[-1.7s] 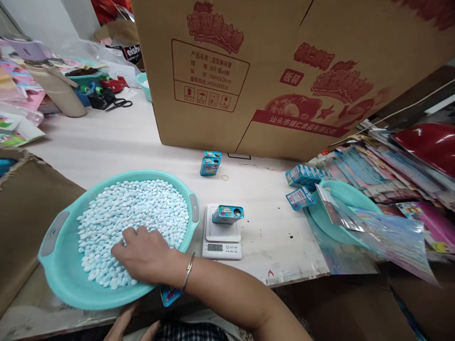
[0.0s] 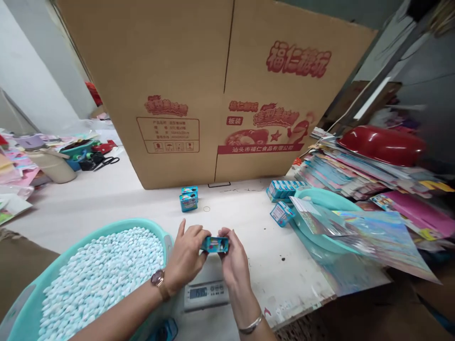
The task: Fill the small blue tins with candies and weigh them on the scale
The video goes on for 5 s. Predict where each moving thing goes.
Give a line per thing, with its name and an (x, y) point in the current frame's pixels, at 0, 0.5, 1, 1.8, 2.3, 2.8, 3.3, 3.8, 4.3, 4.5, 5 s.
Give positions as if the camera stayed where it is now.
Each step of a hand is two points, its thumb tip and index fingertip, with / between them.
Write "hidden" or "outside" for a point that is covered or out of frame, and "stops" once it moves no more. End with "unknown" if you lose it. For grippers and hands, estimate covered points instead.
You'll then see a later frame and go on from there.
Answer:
small blue candy tin: (215, 244) (223, 253) (214, 243) (213, 250) (211, 255) (211, 255) (211, 255) (211, 255) (211, 255) (211, 255) (206, 225)
left hand: (205, 247)/(212, 239) (214, 247)/(227, 240) (209, 247)/(217, 236) (206, 259)/(211, 245) (162, 255)/(158, 230) (125, 288)/(119, 270) (163, 288)/(162, 260) (143, 304)/(142, 273) (135, 312)/(134, 280) (145, 297)/(144, 266) (194, 230)/(197, 223)
right hand: (230, 229)/(224, 231) (227, 228)/(226, 232) (235, 228)/(235, 229) (235, 224)/(236, 224) (258, 239)/(259, 240) (249, 237)/(246, 239) (220, 247)/(217, 243) (238, 245)/(236, 237) (211, 250)/(215, 242) (233, 232)/(236, 231) (266, 249)/(266, 246)

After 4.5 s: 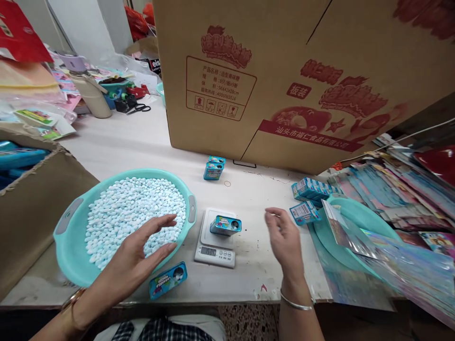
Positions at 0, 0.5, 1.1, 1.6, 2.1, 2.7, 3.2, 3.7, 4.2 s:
small blue candy tin: (225, 225) (225, 197) (212, 175) stops
small blue candy tin: (168, 280) (168, 280) (168, 280) (173, 281) (220, 242) (224, 221) (224, 221) (228, 221) (246, 226)
left hand: (175, 242)/(175, 216) (219, 199)/(222, 193) (206, 185)/(203, 162) (169, 293)/(176, 267) (214, 249)/(223, 237) (178, 228)/(173, 196) (188, 231)/(192, 207) (222, 226)/(225, 216) (235, 226)/(243, 224)
right hand: (264, 214)/(264, 213) (289, 239)/(287, 236) (261, 239)/(257, 239) (222, 239)/(219, 239) (275, 257)/(271, 255) (281, 243)/(281, 243) (270, 229)/(271, 227) (251, 223)/(252, 220) (256, 222)/(253, 218)

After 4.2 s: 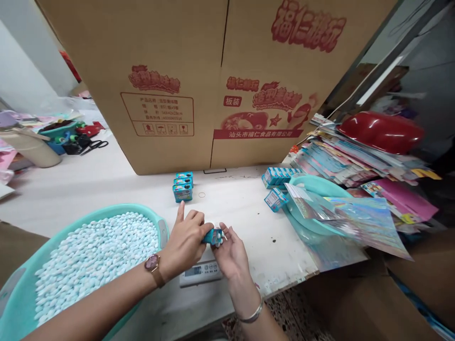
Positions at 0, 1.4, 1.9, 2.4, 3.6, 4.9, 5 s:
small blue candy tin: (213, 237) (168, 213) stops
left hand: (203, 240)/(211, 235) (162, 251)/(158, 223) (171, 254)/(170, 226) (185, 248)/(184, 222) (49, 238)/(3, 200) outside outside
right hand: (228, 227)/(223, 225) (249, 228)/(247, 234) (233, 224)/(232, 230) (218, 223)/(215, 226) (139, 252)/(146, 250) outside outside

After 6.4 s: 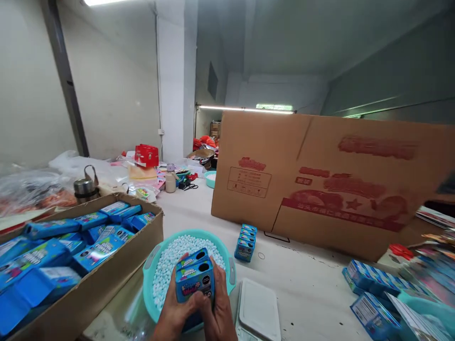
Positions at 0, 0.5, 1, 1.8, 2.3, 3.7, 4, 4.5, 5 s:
small blue candy tin: (193, 260) (166, 241) (180, 262) (184, 251) (185, 245) (186, 242) (177, 253) (173, 252) (165, 260)
small blue candy tin: (195, 280) (162, 249) (178, 271) (184, 260) (184, 255) (187, 251) (173, 266) (168, 265) (179, 277)
left hand: (200, 295)/(189, 257) (165, 253)/(159, 232) (170, 277)/(180, 259) (188, 261)/(181, 241) (188, 256)/(183, 235) (189, 257)/(185, 239) (176, 272)/(175, 246) (171, 270)/(170, 247) (171, 280)/(185, 266)
right hand: (208, 296)/(212, 261) (170, 256)/(171, 250) (186, 275)/(184, 270) (198, 233)/(198, 233) (195, 225)/(193, 229) (196, 224)/(188, 230) (201, 250)/(200, 245) (189, 280)/(190, 279) (199, 269)/(202, 257)

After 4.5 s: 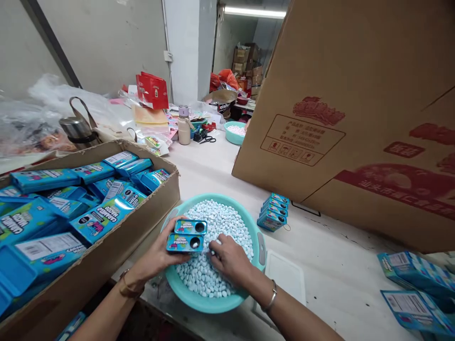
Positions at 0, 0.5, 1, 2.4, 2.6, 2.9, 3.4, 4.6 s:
small blue candy tin: (191, 227) (182, 232) (212, 228) hidden (204, 214) (212, 215) (208, 223) (297, 281)
small blue candy tin: (186, 243) (196, 254) (216, 250) hidden (206, 242) (217, 244) (214, 261) (343, 337)
left hand: (191, 253)/(186, 218) (190, 257)/(205, 240) (213, 252)/(214, 223) unknown
right hand: (211, 254)/(210, 251) (222, 244)/(224, 227) (227, 216)/(223, 215) (223, 197)/(214, 197) (238, 196)/(225, 193) (234, 194)/(220, 198) (261, 201)/(242, 199) (325, 273)/(310, 269)

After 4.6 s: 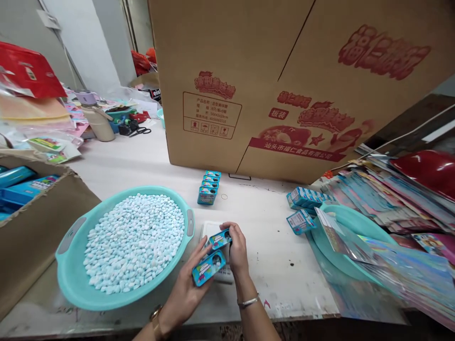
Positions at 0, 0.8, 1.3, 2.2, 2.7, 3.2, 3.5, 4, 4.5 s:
small blue candy tin: (209, 268) (180, 283) (165, 292) stops
right hand: (233, 225)/(225, 226) (98, 267)/(105, 260) (140, 213)/(139, 216) (249, 211)/(247, 212) (247, 205)/(243, 207) (243, 204)/(239, 206) (253, 204)/(251, 205) (288, 235)/(291, 236) (272, 227)/(271, 229)

